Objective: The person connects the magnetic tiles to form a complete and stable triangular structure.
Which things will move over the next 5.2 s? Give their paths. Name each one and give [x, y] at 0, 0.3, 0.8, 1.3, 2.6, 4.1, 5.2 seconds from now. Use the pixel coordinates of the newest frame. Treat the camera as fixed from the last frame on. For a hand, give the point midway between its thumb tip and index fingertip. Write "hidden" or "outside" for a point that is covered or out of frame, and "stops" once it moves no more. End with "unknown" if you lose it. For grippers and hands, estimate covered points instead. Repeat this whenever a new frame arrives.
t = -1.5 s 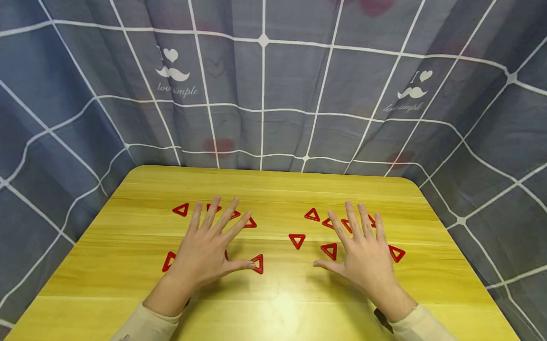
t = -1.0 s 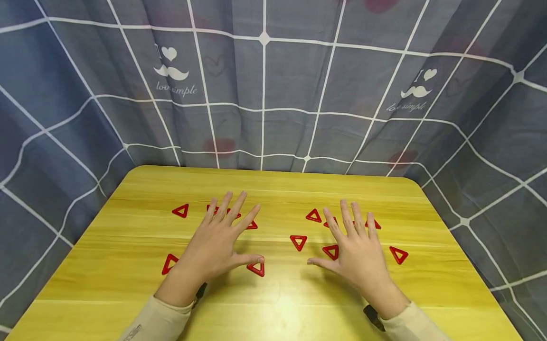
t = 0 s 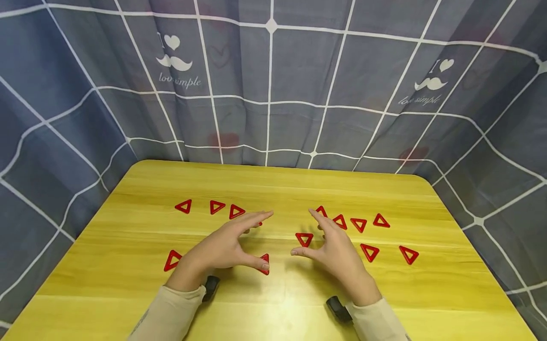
red triangular magnetic tile: [264, 263] [264, 263] [264, 263] [264, 263] [264, 262] [278, 255] [283, 256]
left hand: [269, 242] [270, 247] [268, 249] [265, 257] [264, 265] [278, 258] [278, 257]
right hand: [300, 232] [297, 232] [295, 237] [298, 238] stops

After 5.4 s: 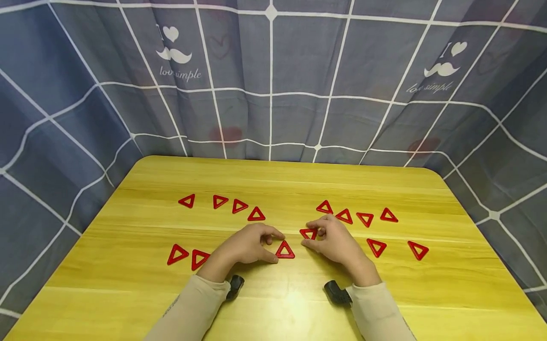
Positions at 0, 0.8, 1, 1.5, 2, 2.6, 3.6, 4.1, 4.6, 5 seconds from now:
red triangular magnetic tile: [309, 233] [309, 231] [308, 232] [301, 238] [296, 243] [291, 247] stops
left hand: [280, 252] [282, 252] [282, 253] [281, 253] [280, 252] [280, 252] [263, 224] [259, 219] stops
right hand: [303, 237] [302, 237] [301, 238] [296, 243] [292, 247] [288, 249] stops

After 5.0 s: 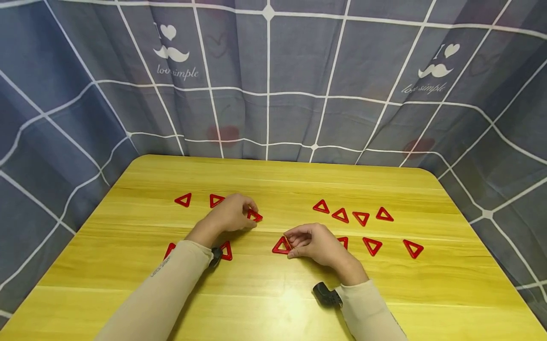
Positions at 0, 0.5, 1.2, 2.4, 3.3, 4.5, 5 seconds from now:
red triangular magnetic tile: [287, 243] [288, 243] [288, 243] [286, 244] [280, 244] [276, 239] [276, 239]
red triangular magnetic tile: [255, 216] [265, 224] [278, 241] [277, 248] [278, 250] [275, 245] [276, 245]
left hand: [254, 222] [266, 231] [279, 244] [279, 249] [282, 250] [276, 245] [276, 245]
right hand: [284, 249] [284, 249] [285, 249] [288, 248] [306, 238] [332, 250] [330, 245]

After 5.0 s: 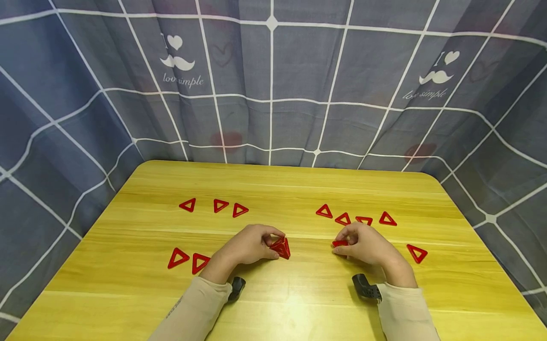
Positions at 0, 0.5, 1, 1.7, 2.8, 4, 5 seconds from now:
red triangular magnetic tile: [281, 249] [281, 249] [281, 249] [281, 249] [284, 251] [294, 245] [307, 236]
red triangular magnetic tile: [279, 243] [279, 243] [280, 243] [280, 243] [282, 247] [292, 242] [305, 233]
red triangular magnetic tile: [279, 249] [279, 249] [280, 250] [280, 250] [282, 252] [292, 247] [306, 239]
red triangular magnetic tile: [340, 243] [330, 246] [312, 246] [289, 246] [287, 249] [297, 243] [311, 234]
left hand: [280, 249] [280, 250] [281, 249] [282, 250] [279, 256] [247, 246] [230, 257]
right hand: [334, 250] [326, 246] [308, 245] [286, 249] [285, 250] [293, 244] [308, 237]

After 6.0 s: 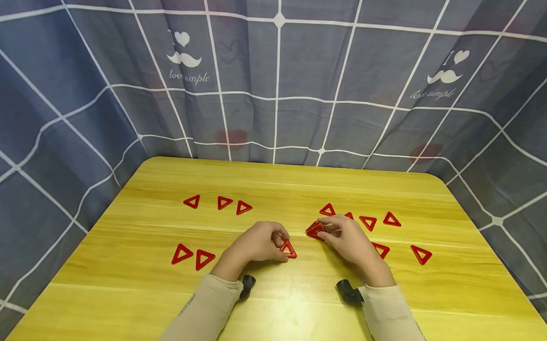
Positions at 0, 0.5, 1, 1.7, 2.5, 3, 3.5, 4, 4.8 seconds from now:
red triangular magnetic tile: [381, 250] [381, 250] [381, 250] [379, 247] [369, 242] [338, 240] [315, 246] [302, 245] [295, 248]
right hand: [317, 230] [323, 228] [367, 235] [372, 252] [363, 244] [334, 240] [309, 247] [298, 250] [289, 255]

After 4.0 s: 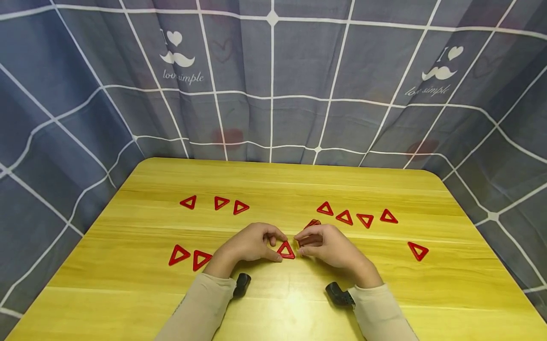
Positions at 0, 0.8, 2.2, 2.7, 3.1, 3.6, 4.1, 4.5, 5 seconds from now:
red triangular magnetic tile: [240, 207] [240, 207] [242, 209] [247, 212] [257, 220] [275, 236] [282, 244] stops
left hand: [283, 253] [282, 254] [241, 213] [246, 218] [255, 226] [274, 243] [281, 249] stops

